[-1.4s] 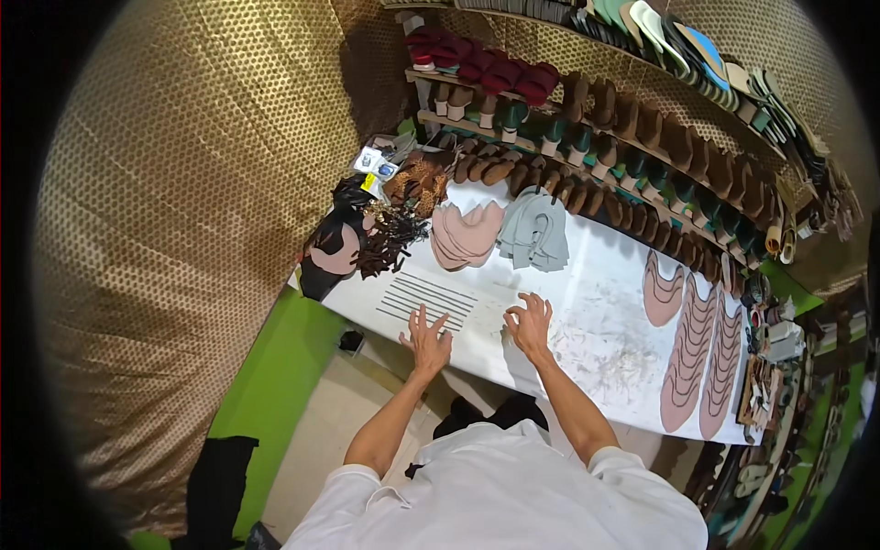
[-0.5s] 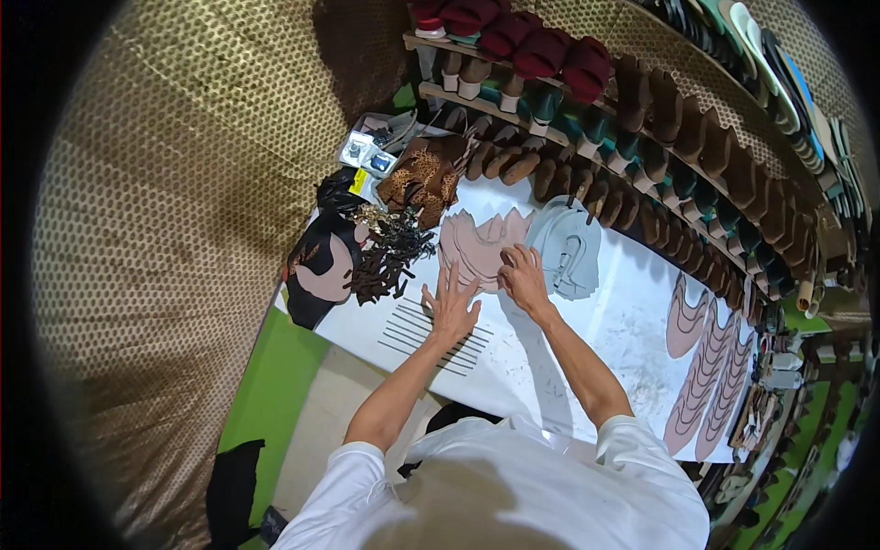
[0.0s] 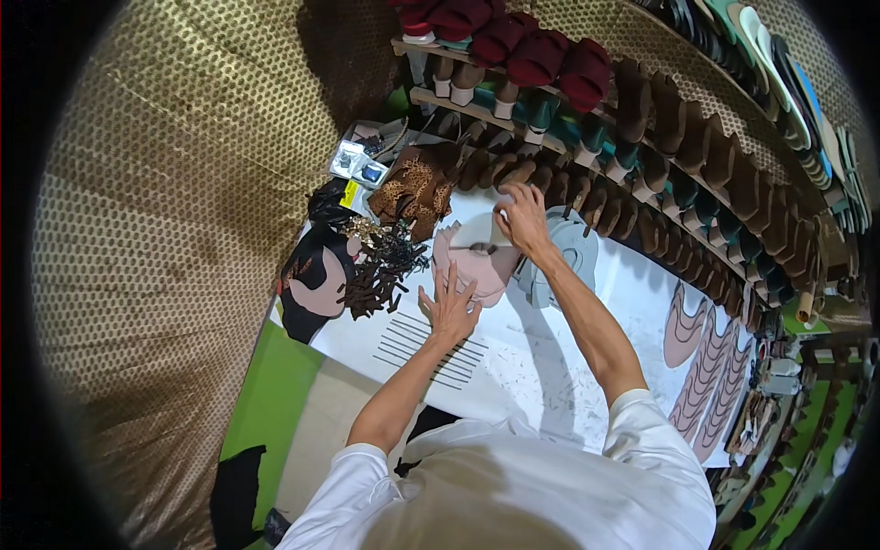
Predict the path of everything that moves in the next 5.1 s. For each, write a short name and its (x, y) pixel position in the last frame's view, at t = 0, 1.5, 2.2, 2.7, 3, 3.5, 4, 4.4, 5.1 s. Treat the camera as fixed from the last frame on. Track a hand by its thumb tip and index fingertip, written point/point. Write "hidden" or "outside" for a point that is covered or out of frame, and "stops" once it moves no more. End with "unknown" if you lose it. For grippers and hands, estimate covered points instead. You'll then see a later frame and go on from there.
pink U-shaped shoe upper: (484, 252) (522, 380) stops
thin black trim strip: (444, 330) (444, 330) (481, 350) (524, 393) (530, 397) (521, 390) (526, 393) (527, 382) (526, 380)
left hand: (478, 307)/(476, 284) (443, 340)/(449, 322) (484, 356)/(487, 347) (494, 369)/(493, 366) (494, 367)/(497, 366) (479, 347)/(501, 338) stops
right hand: (499, 216)/(500, 210) (503, 366)/(506, 362) (501, 357)/(504, 355) (550, 414)/(554, 413) (554, 422)/(557, 420) (532, 393)/(535, 390) (501, 368)/(504, 365) (514, 350)/(517, 345) (512, 346)/(514, 343)

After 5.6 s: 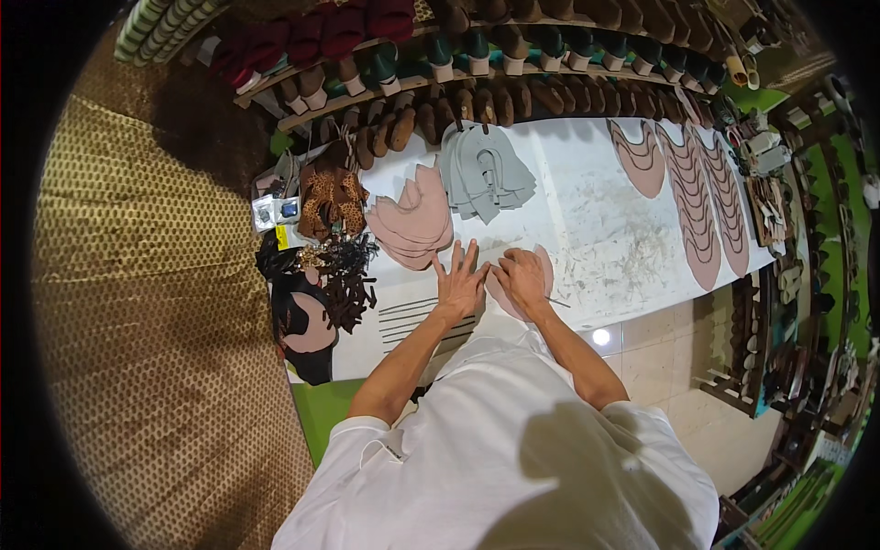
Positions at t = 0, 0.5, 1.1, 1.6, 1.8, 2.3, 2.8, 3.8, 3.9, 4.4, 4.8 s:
left hand: (479, 285)/(488, 264) (478, 284)/(488, 265) (480, 284)/(491, 265) (480, 284)/(494, 269) (481, 287)/(496, 273) (488, 290)/(498, 274) (488, 290)/(497, 274) (487, 291)/(504, 278) (490, 295)/(505, 281) (495, 300)/(504, 282) (496, 298)/(505, 280)
right hand: (498, 271)/(500, 266) (510, 275)/(512, 273) (507, 277)/(511, 277) (506, 280)/(509, 279) (505, 280)/(509, 279) (505, 283)/(510, 280) (512, 287)/(515, 287) (508, 288)/(512, 289) (510, 288)/(513, 288) (515, 297)/(519, 290) (521, 290)/(523, 288)

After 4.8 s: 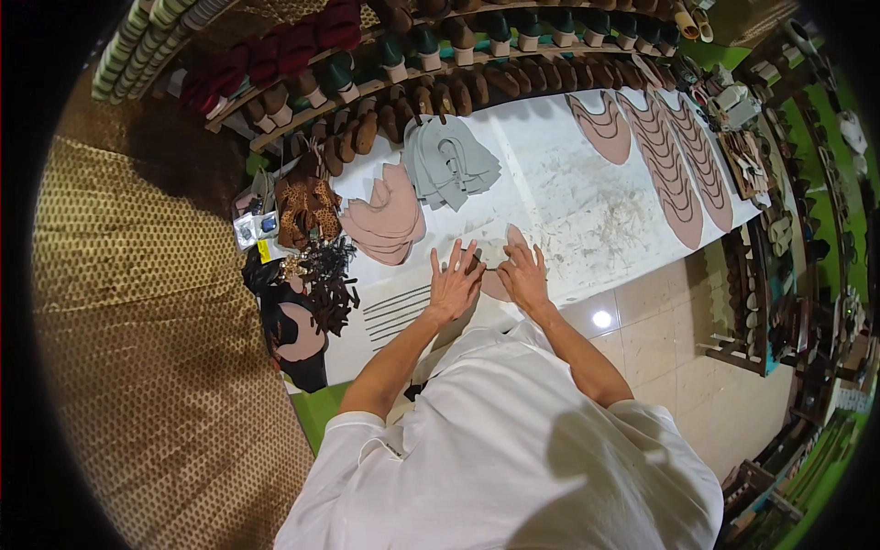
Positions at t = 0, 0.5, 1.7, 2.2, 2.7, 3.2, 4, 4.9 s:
left hand: (478, 284)/(484, 264) (478, 283)/(484, 263) (480, 291)/(493, 268) (492, 289)/(493, 270) (491, 289)/(494, 269) (493, 288)/(495, 272) (496, 292)/(497, 266) (502, 287)/(503, 268)
right hand: (501, 272)/(503, 270) (500, 274)/(502, 272) (501, 270)/(501, 267) (508, 274)/(510, 262) (520, 268)/(524, 266) (519, 262)/(521, 259) (516, 259)/(516, 256) (513, 255)/(512, 253)

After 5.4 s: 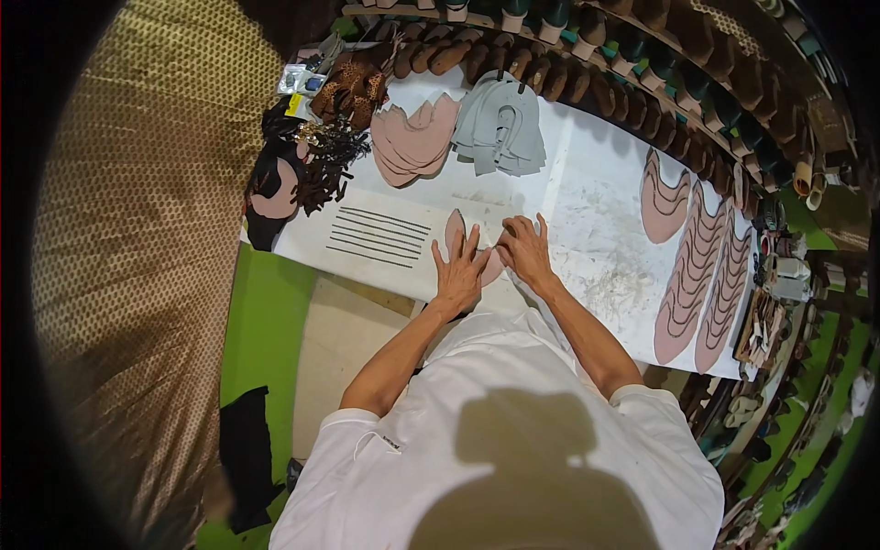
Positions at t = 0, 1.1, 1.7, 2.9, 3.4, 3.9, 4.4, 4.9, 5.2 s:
left hand: (477, 269)/(489, 252) (477, 269)/(490, 252) (484, 264)/(493, 253) (487, 266)/(498, 249) (486, 266)/(498, 250) (486, 267)/(502, 241) (489, 258)/(503, 241) (493, 256)/(502, 240) (494, 252)/(502, 239)
right hand: (503, 249)/(505, 247) (508, 243)/(511, 241) (505, 241)/(507, 238) (511, 240)/(516, 239) (509, 235)/(514, 232) (507, 236)/(513, 233) (514, 236)/(514, 229) stops

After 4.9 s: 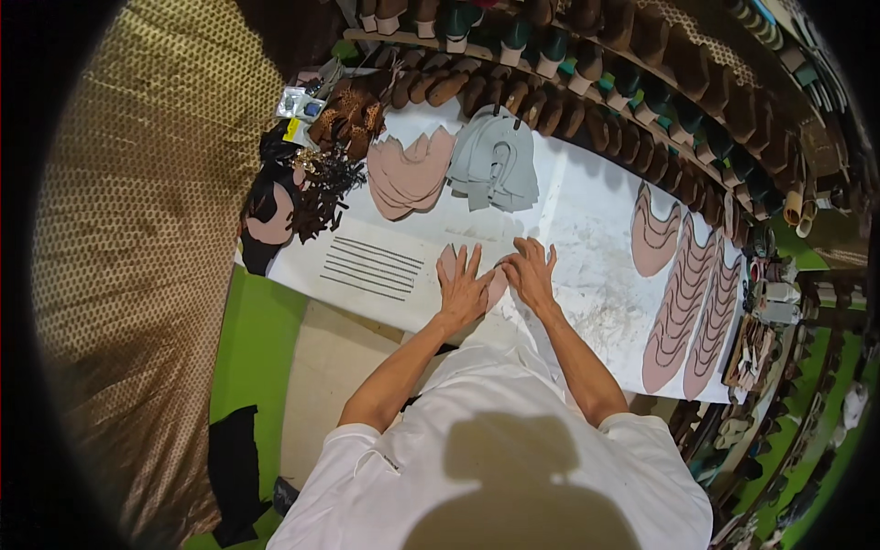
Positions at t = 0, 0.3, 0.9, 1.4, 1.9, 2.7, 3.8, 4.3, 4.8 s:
left hand: (483, 289)/(493, 274) (485, 286)/(493, 273) (488, 283)/(495, 269) (487, 283)/(495, 270) (489, 283)/(497, 268) (470, 296)/(471, 271) (445, 264)/(445, 247) (439, 260)/(445, 254) (443, 262)/(448, 254)
right hand: (507, 267)/(507, 263) (505, 264)/(508, 261) (503, 262)/(512, 262) (506, 261)/(513, 260) (506, 259)/(513, 260) (518, 262)/(518, 255) (490, 269)/(496, 265) (456, 252)/(463, 253) (458, 254)/(461, 254)

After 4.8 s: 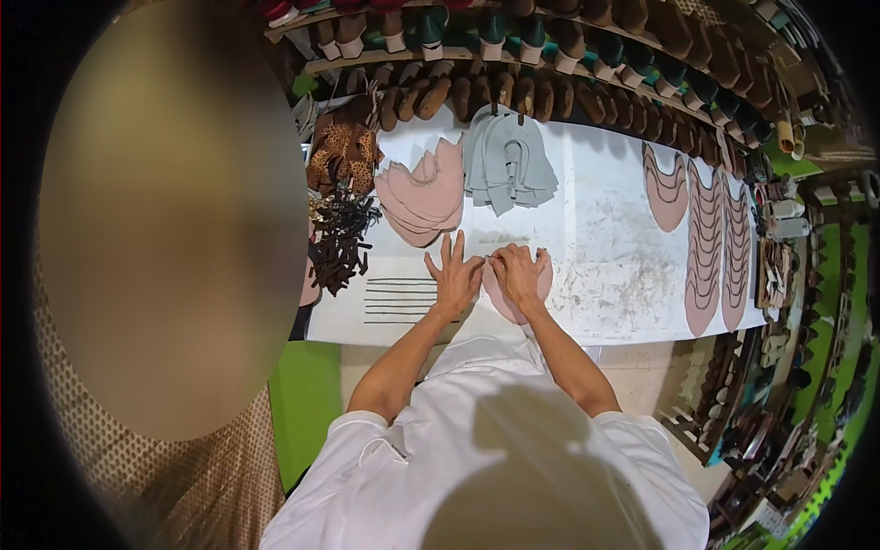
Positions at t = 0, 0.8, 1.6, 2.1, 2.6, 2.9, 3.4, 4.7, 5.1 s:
pink U-shaped shoe upper: (517, 300) (517, 298) (512, 301) (512, 299) (514, 300) (513, 299) (571, 289) (649, 228) (650, 227)
thin black trim strip: (517, 282) (517, 280) (512, 285) (511, 284) (513, 284) (513, 284) (569, 275) (650, 214) (651, 213)
left hand: (479, 272)/(482, 263) (482, 270)/(489, 254) (477, 274)/(491, 258) (481, 279)/(466, 256) (492, 285)/(484, 278) (485, 282)/(478, 278) (537, 272)/(528, 269) (622, 201)/(618, 201) (619, 204)/(612, 195)
right hand: (494, 260)/(496, 260) (497, 257)/(499, 257) (545, 270)/(543, 248) (545, 273)/(558, 262) (544, 278)/(548, 277) (546, 279)/(548, 278) (602, 272)/(601, 271) (672, 218)/(674, 219) (674, 219)/(676, 215)

